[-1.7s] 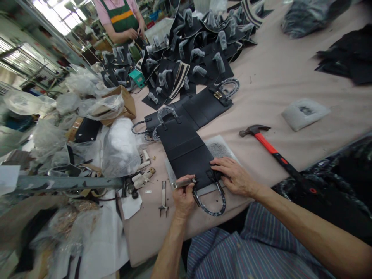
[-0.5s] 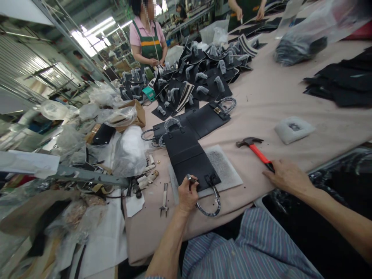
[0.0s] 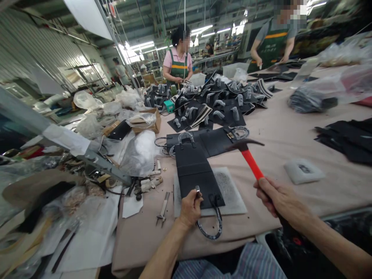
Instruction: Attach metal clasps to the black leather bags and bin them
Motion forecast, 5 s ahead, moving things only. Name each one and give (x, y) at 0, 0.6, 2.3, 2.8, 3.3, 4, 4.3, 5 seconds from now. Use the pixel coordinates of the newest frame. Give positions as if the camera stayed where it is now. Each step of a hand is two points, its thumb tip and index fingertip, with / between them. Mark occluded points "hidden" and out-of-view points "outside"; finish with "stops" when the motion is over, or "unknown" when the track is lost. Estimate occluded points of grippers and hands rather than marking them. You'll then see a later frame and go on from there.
red and black claw hammer: (271, 194) (263, 192) (274, 199) (274, 199) (274, 199) (274, 199) (274, 199) (272, 204)
narrow two-prong metal punch: (198, 191) (197, 191) hidden (186, 192) (191, 193) (196, 196) (197, 194) (202, 192)

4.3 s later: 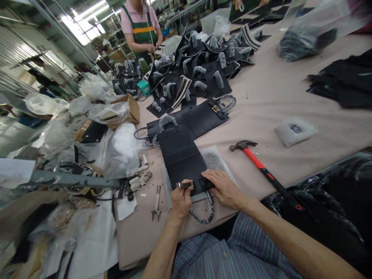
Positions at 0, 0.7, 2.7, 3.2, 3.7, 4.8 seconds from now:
red and black claw hammer: (264, 170) (261, 179) (261, 171) stops
black leather bag with handles: (182, 159) (179, 157) (179, 157) (181, 170) (179, 164) (179, 163)
narrow two-prong metal punch: (184, 185) (191, 180) hidden (149, 171) (145, 196) (143, 200)
right hand: (213, 189)/(201, 176) (248, 173)/(251, 175) unknown

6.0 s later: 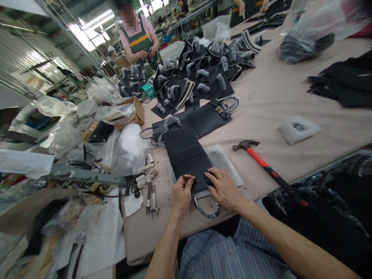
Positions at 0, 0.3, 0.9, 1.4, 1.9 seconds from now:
red and black claw hammer: (267, 168) (267, 168) (267, 168) (265, 166) (259, 178)
left hand: (192, 179)/(192, 178) (193, 179)/(193, 179) (194, 180)/(196, 180) (196, 180)/(199, 180) (196, 182)/(199, 182)
right hand: (210, 185)/(205, 175) (210, 185)/(205, 174) (211, 186)/(205, 175) (255, 166)/(257, 161) (245, 165)/(249, 169)

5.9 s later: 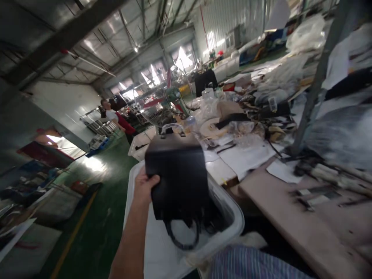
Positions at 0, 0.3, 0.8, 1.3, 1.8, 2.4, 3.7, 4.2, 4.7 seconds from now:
black leather bag with handles: (177, 177) (162, 174) (179, 183) hidden hidden hidden hidden hidden hidden
left hand: (160, 176)/(157, 165) (152, 162)/(149, 161) unknown

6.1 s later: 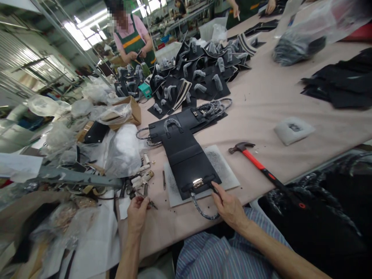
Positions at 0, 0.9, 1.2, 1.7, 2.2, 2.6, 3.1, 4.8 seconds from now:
red and black claw hammer: (266, 172) (266, 172) (266, 172) (266, 172) (266, 172) (266, 172) (266, 172) (254, 133)
black leather bag with gold clasp: (187, 158) (185, 160) (184, 160) (184, 159) (185, 158) (185, 158) (185, 158) (163, 175)
wide two-prong metal punch: (145, 199) (148, 206) (154, 199) (167, 194) (168, 194) (169, 199) (171, 194) (179, 188)
left hand: (148, 197)/(145, 199) (155, 204)/(154, 201) (164, 196)/(164, 193) (176, 193)/(175, 191) (177, 193)/(177, 190) (177, 196)/(177, 193) (180, 192)/(180, 190) (182, 194)/(184, 190)
right hand: (215, 193)/(212, 183) (214, 194)/(212, 184) (213, 195)/(212, 184) (213, 194)/(212, 184) (214, 194)/(212, 184) (213, 194)/(212, 184) (214, 194)/(212, 184) (207, 179)/(211, 186)

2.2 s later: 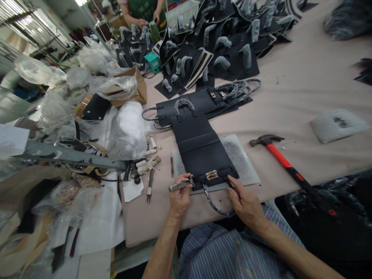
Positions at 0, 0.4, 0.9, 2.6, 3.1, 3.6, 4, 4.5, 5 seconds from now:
red and black claw hammer: (290, 168) (290, 168) (290, 168) outside (245, 170) (291, 167) (298, 180) stops
black leather bag with gold clasp: (199, 146) (200, 146) (200, 145) (192, 170) (192, 170) (192, 170) (215, 155) (219, 148) (224, 140)
wide two-prong metal punch: (181, 185) (182, 191) (184, 185) (193, 178) (192, 176) (194, 179) (192, 180) (176, 171) (200, 177)
left hand: (190, 184)/(189, 181) (189, 187)/(189, 184) (192, 183)/(193, 182) (195, 185)/(198, 182) (195, 185)/(198, 181) (197, 184)/(198, 178) (196, 183)/(197, 179) (185, 173)/(186, 169) (210, 177)/(209, 173)
right hand: (231, 189)/(228, 177) (230, 189)/(227, 177) (230, 189)/(228, 177) (319, 201)/(286, 201) (246, 192)/(250, 194) (288, 170)/(295, 177) (223, 188)/(223, 169) (224, 189)/(222, 170) (230, 185)/(235, 167)

